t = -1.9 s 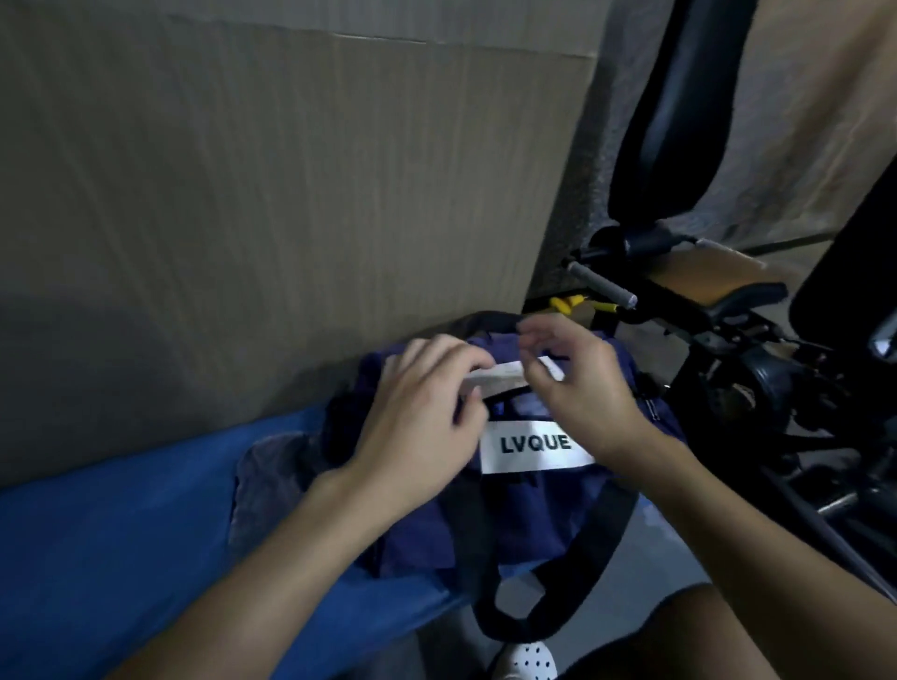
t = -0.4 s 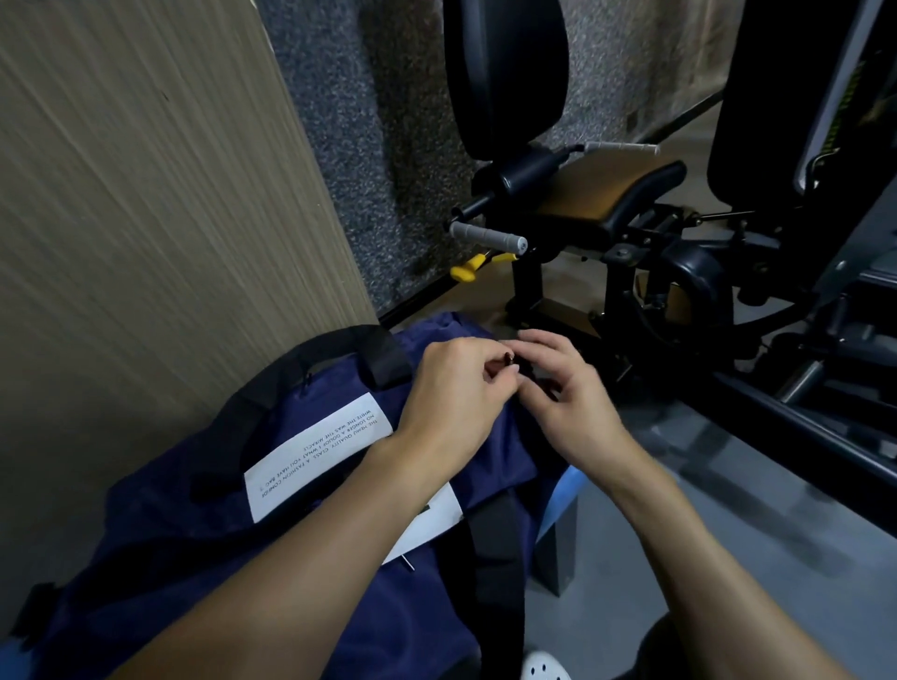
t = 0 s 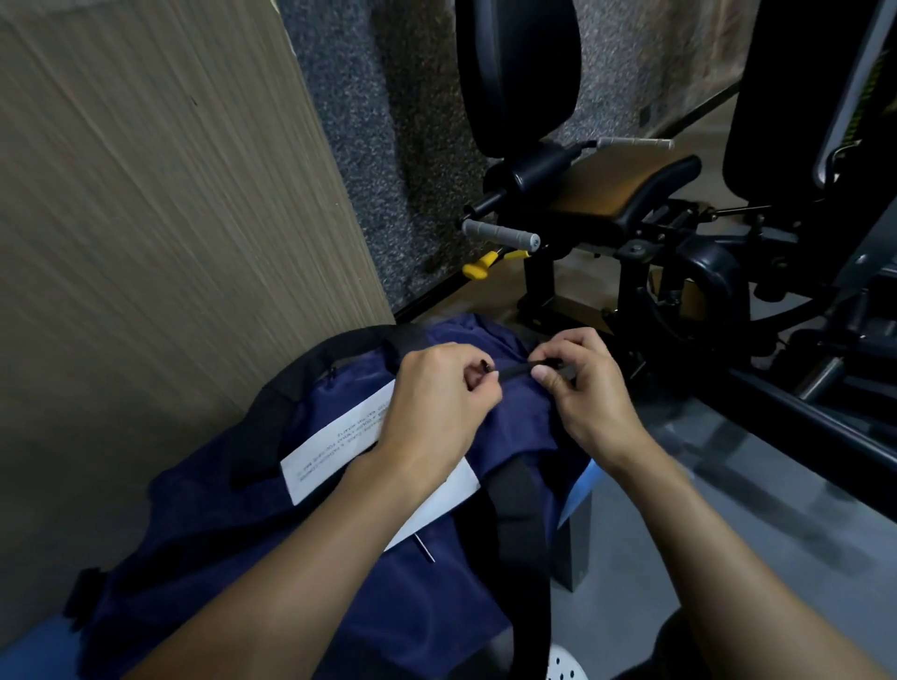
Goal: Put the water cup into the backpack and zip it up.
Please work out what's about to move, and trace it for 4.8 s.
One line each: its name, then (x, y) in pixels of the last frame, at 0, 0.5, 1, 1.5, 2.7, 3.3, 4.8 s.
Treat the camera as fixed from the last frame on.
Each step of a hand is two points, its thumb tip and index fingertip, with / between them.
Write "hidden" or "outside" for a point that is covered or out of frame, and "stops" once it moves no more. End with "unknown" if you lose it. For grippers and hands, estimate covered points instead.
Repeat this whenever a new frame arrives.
navy LVQUE duffel bag: (371, 519) (356, 527) (342, 534) (338, 531) (308, 572) (312, 556) (232, 627)
left hand: (489, 372)/(489, 378) (405, 406)/(416, 402) (331, 430)/(337, 420) (256, 472)/(261, 461) outside outside outside
right hand: (534, 369)/(529, 364) (482, 375)/(481, 374) (381, 412)/(379, 385) (281, 479)/(281, 444) outside outside outside

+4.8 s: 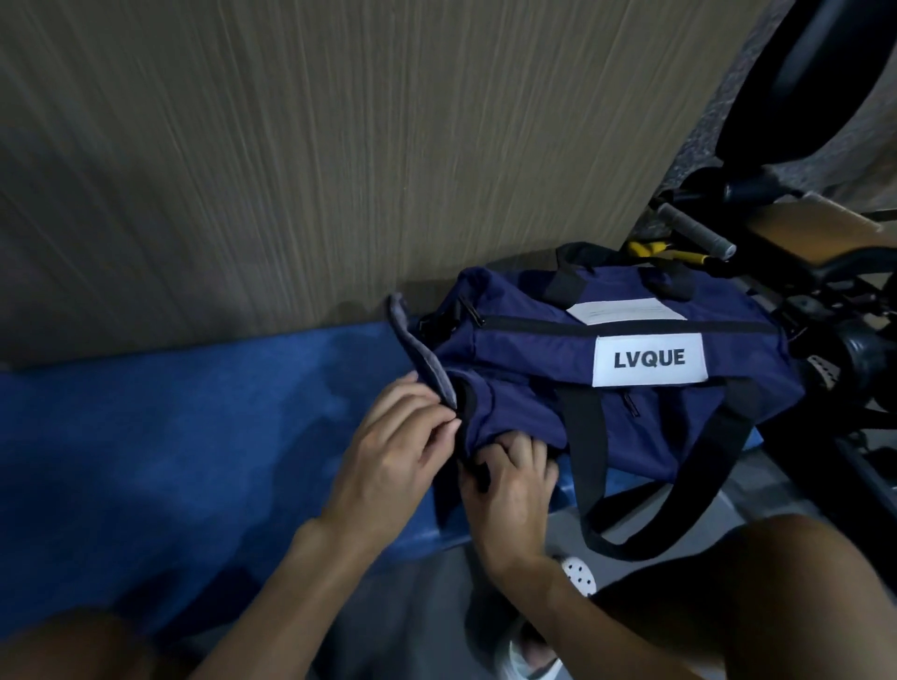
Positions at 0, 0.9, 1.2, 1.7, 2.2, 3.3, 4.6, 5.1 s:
navy LVQUE duffel bag: (612, 379) (612, 381) (603, 389) (604, 385) (613, 374) (613, 368) (636, 383) (631, 398)
left hand: (447, 415)/(442, 416) (439, 379)/(431, 374) (402, 348)/(400, 342) (394, 326)/(387, 324) (403, 324)/(398, 326) (403, 331)/(402, 341) (456, 245)/(465, 221) (606, 355)/(578, 346)
right hand: (465, 464)/(481, 469) (448, 402)/(465, 415) (454, 422)/(473, 423) (445, 381)/(452, 380) (494, 364)/(500, 367) (540, 344)/(543, 349) (460, 379)/(472, 371) (699, 360)/(691, 317)

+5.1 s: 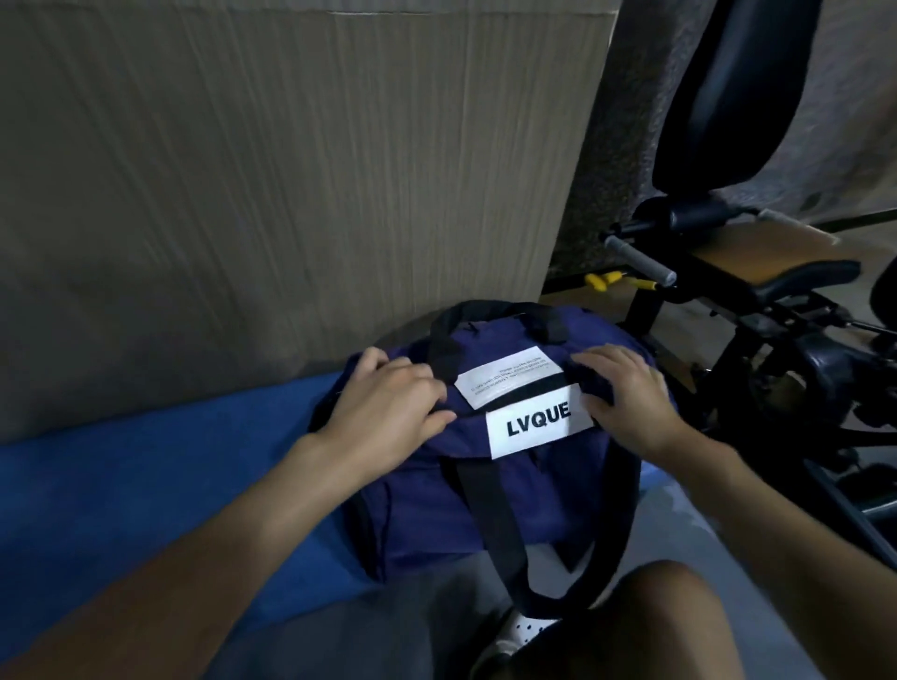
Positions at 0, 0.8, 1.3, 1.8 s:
navy LVQUE duffel bag: (505, 442) (453, 423) (255, 386) (253, 441)
left hand: (461, 405)/(446, 397) (367, 353)/(332, 363) (142, 286)/(96, 297) (143, 428)/(170, 370)
right hand: (585, 398)/(576, 357) (538, 311)/(543, 296) (374, 259)/(374, 244) (342, 406)/(358, 337)

